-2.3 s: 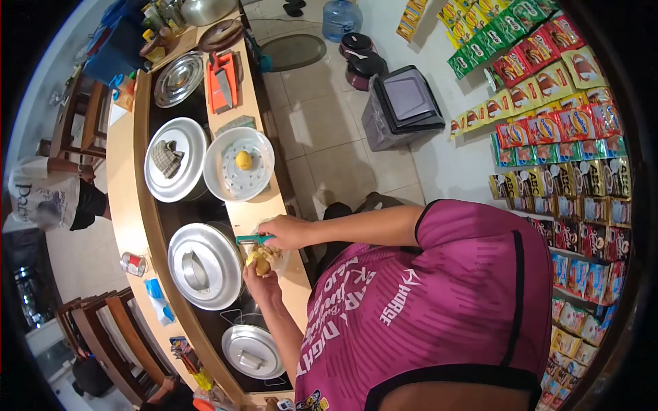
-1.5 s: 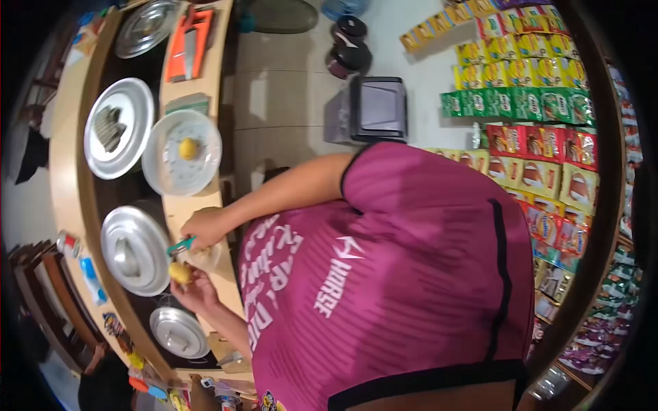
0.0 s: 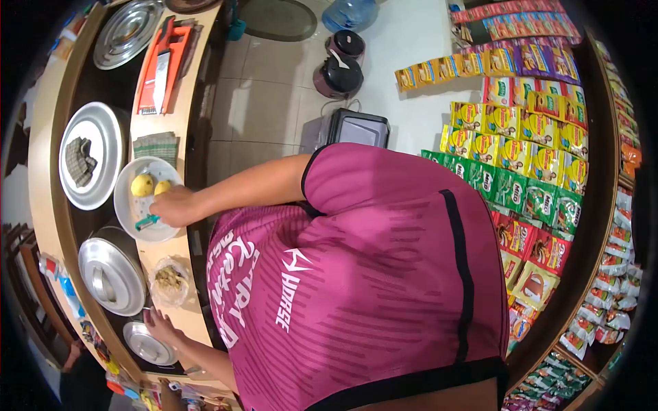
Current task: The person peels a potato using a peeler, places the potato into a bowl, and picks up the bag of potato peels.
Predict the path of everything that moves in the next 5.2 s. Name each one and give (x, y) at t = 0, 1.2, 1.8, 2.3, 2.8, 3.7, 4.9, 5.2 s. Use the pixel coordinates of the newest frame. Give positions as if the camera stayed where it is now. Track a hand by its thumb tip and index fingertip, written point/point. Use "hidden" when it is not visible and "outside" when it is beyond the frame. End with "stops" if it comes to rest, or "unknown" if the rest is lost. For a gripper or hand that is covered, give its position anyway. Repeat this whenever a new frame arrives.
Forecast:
teal vegetable peeler: (147, 221) (157, 206) stops
left hand: (151, 308)/(145, 308) (180, 332)/(175, 329) (179, 329)/(172, 333) (181, 329)/(170, 332) (182, 334)/(171, 336) (184, 336)/(174, 338) stops
right hand: (167, 219)/(165, 216) (143, 257)/(146, 251) (163, 305)/(163, 304) (158, 292)/(156, 289) (158, 288)/(158, 283) (184, 324)/(181, 322) (182, 319)/(179, 317) (181, 322)/(177, 318)

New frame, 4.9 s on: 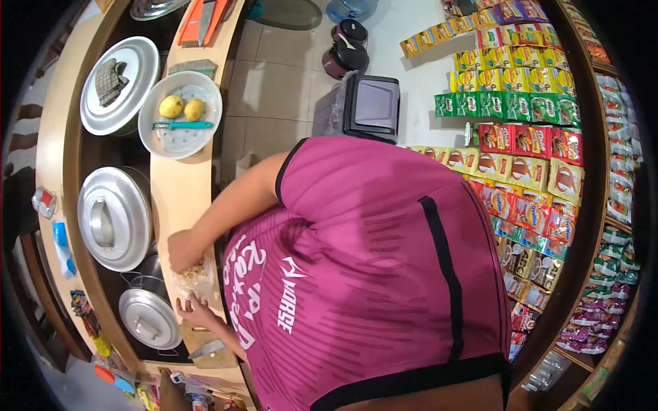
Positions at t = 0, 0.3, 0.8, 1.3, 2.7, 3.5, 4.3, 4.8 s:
right hand: (192, 262)/(188, 260) (189, 266)/(186, 262) (168, 223)/(166, 221) (168, 228)/(166, 225) (158, 240)/(155, 238) (183, 197)/(168, 163) (202, 221)/(200, 215) (216, 229)/(216, 226)

